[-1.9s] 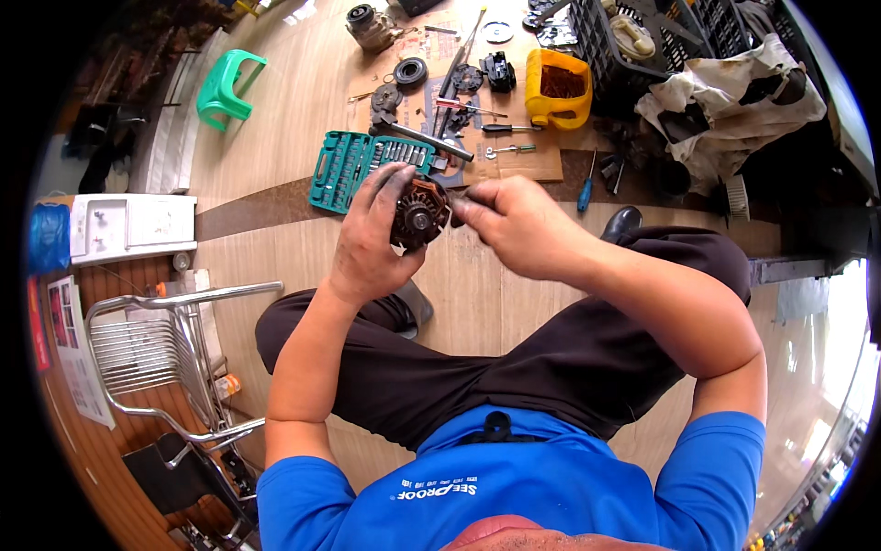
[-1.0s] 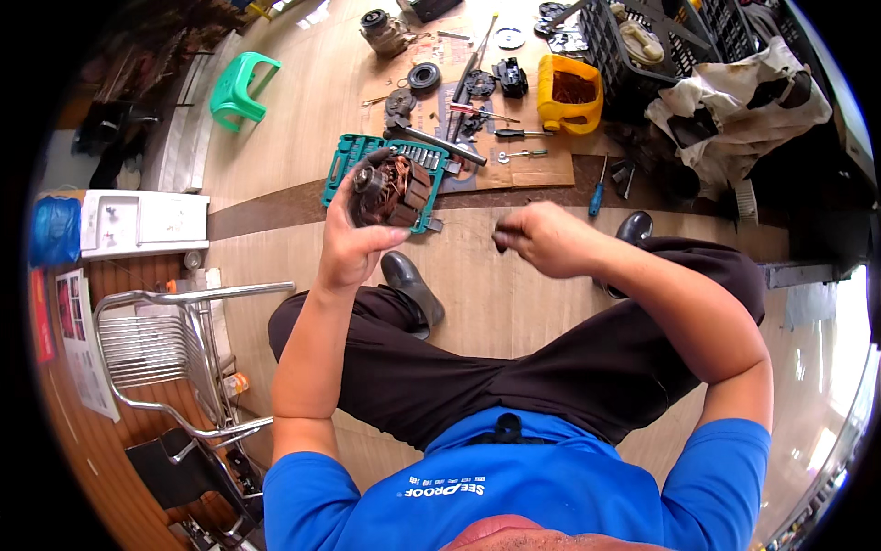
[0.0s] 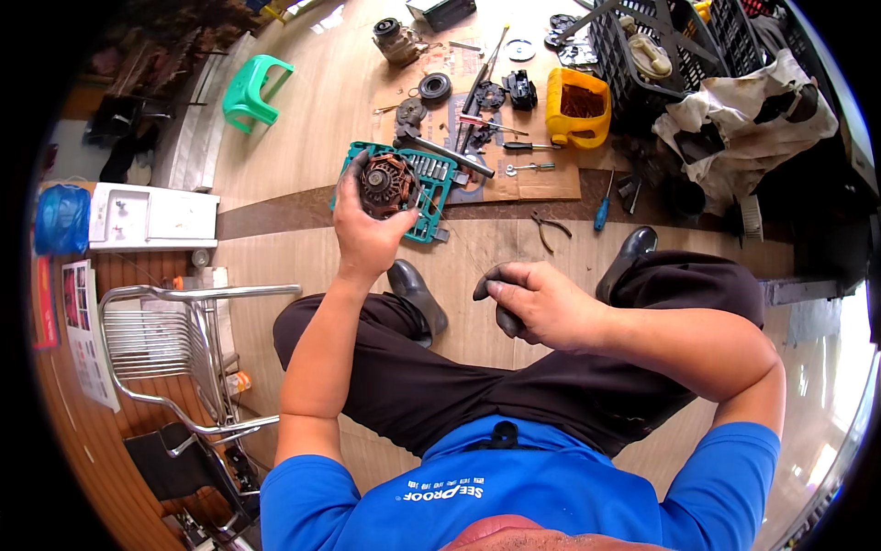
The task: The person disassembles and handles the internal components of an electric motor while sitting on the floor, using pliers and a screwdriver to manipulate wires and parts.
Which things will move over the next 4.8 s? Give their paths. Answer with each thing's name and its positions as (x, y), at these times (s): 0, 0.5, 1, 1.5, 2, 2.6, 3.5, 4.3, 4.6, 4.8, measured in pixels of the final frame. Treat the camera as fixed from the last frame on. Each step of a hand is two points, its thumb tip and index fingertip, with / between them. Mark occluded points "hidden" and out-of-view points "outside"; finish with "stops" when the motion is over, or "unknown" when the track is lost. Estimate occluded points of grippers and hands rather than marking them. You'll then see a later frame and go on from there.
motor rotor with copper windings: (387, 186) (432, 213) (448, 232) (438, 229) (403, 199) (439, 222) (433, 243) (397, 196) (391, 204) (413, 220)
thin copper wire strand: (458, 251) (502, 302) (488, 286) (473, 271) (459, 256) (470, 242) (484, 224) (450, 274) (485, 250) (503, 226)
left hand: (406, 208)/(368, 157) (441, 236)/(413, 169) (446, 259)/(446, 189) (445, 271)/(435, 188) (420, 231)/(392, 165) (444, 247)/(429, 176) (425, 284)/(437, 198) (416, 230)/(387, 162) (402, 241)/(391, 170) (409, 254)/(415, 185)
right hand: (489, 291)/(481, 307) (466, 252)/(463, 254) (494, 224)/(497, 220) (501, 251)/(504, 249) (478, 307)/(480, 306) (464, 289)/(468, 270) (509, 240)/(512, 242) (476, 340)/(479, 342) (554, 279)/(554, 280) (593, 234)/(592, 239)

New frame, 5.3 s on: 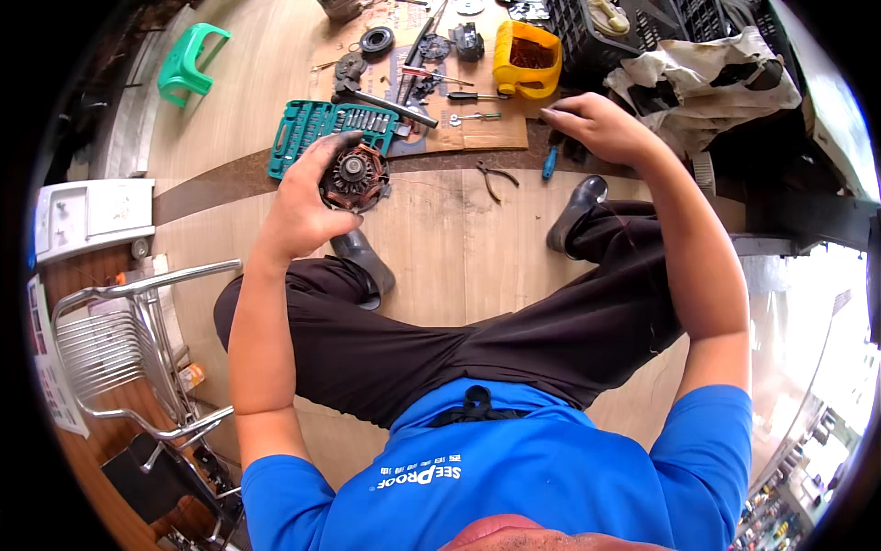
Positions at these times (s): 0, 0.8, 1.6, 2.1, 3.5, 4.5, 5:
motor rotor with copper windings: (355, 178) (363, 186) (348, 171) (347, 149) (369, 152) (389, 170) (380, 185)
dark-handled pliers: (493, 176) (495, 183) (457, 152) (440, 119) (411, 156) (419, 170) (508, 168)
thin copper wire strand: (617, 218) (423, 179) (408, 162) (503, 155) (565, 188) (491, 258) (471, 277)
left hand: (354, 214)/(358, 137) (359, 203)/(354, 141) (347, 191)/(335, 128) (351, 183)/(317, 108) (377, 181)/(340, 109) (386, 193)/(367, 142) (376, 204)/(360, 159)
right hand: (542, 120)/(556, 133) (503, 189)/(511, 177) (468, 158)/(453, 155) (450, 141)/(448, 129) (439, 174)/(436, 142) (446, 175)/(451, 172) (507, 182)/(514, 176)

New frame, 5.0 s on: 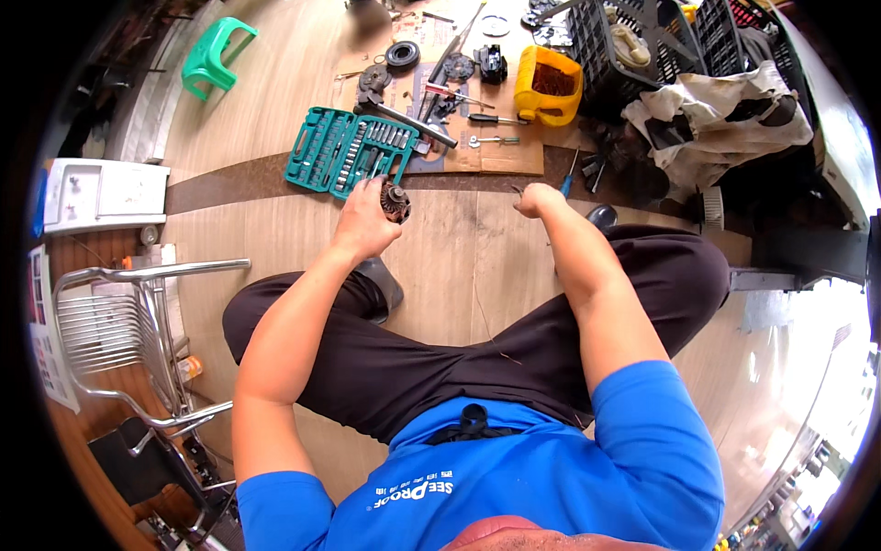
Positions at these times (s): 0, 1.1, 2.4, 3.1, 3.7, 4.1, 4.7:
motor rotor with copper windings: (395, 202) (445, 208) (439, 201) stops
thin copper wire strand: (479, 300) (447, 334) (518, 199) (526, 206) (523, 221) (530, 233) (524, 240)
left hand: (391, 222)/(379, 176) (443, 221)/(434, 188) (377, 30)/(412, 42) outside/(410, 1) outside/(400, 1) outside outside
right hand: (519, 208)/(526, 202) (434, 256)/(438, 273) (440, 94)/(439, 100) (450, 60)/(439, 69) (451, 85)/(442, 90) (459, 76)/(449, 78) (456, 75)/(449, 75)

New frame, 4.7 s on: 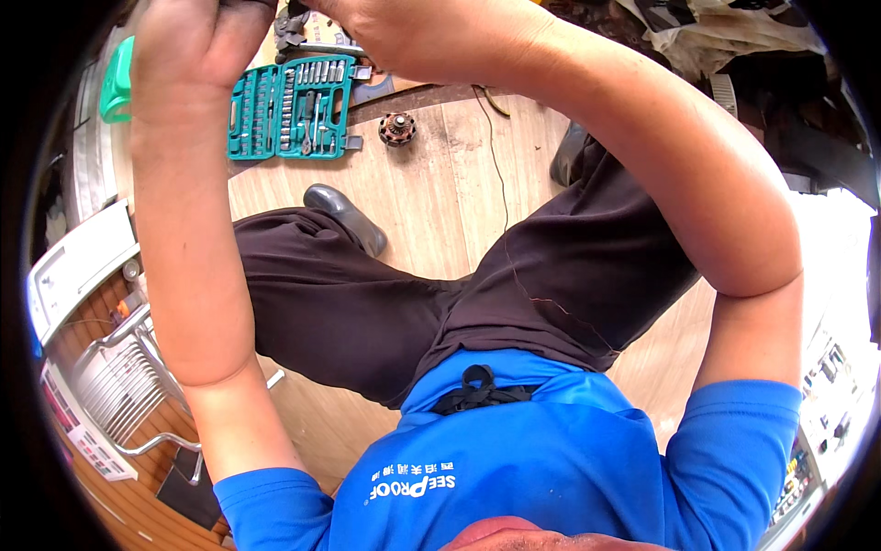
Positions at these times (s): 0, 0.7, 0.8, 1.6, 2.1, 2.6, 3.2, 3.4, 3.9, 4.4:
thin copper wire strand: (501, 186) (488, 191) (484, 194) (534, 193) (535, 207) (533, 206) (528, 219) (527, 232) (560, 234) (519, 154)
right hand: outside (302, 41)/(329, 41) (299, 40)/(327, 42) (312, 17)/(321, 25) (306, 14)/(314, 23) (304, 21)/(302, 33) (317, 10)/(313, 27) (300, 19)/(306, 37) outside/(370, 12) outside

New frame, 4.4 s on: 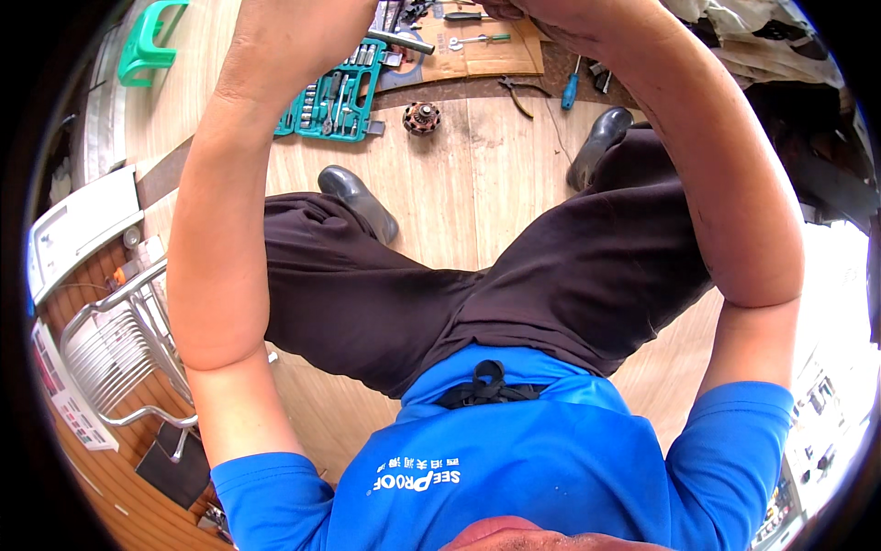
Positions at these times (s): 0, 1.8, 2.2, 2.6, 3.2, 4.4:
thin copper wire strand: (562, 145) (628, 184) (651, 198) (669, 214) (677, 242) (589, 181)

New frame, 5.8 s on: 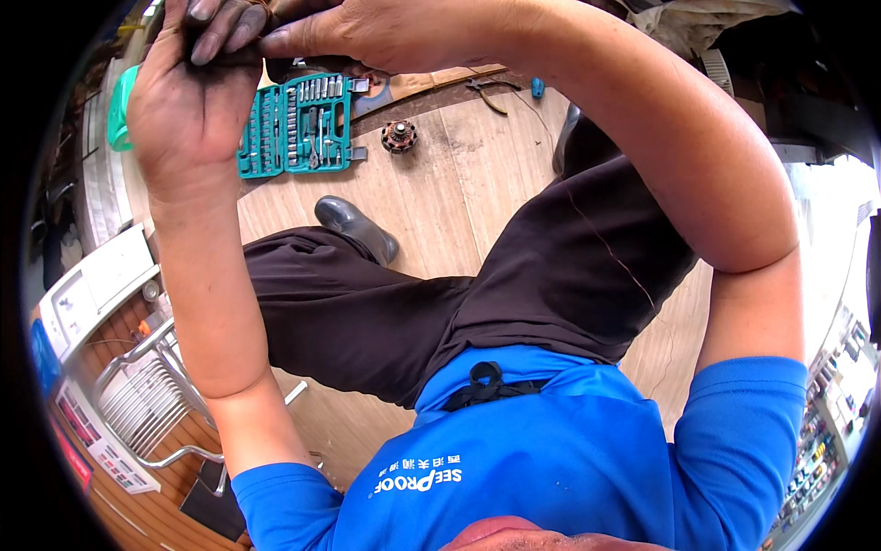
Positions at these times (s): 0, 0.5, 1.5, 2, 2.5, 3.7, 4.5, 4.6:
thin copper wire strand: (575, 207) (611, 247) (593, 135) (520, 171) (536, 163) (451, 145) (476, 198) (467, 205)
left hand: (175, 3)/(180, 35) (179, 7)/(187, 41) (337, 58)/(347, 40) outside outside (339, 25)/(354, 14) (246, 9)/outside (237, 10)/outside
right hand: (276, 41)/(282, 53) (300, 47)/(323, 50) (354, 10)/(387, 8) (295, 4)/(293, 34) (307, 42)/(306, 47) outside/(367, 5) (305, 53)/(313, 51) (296, 56)/(305, 52)

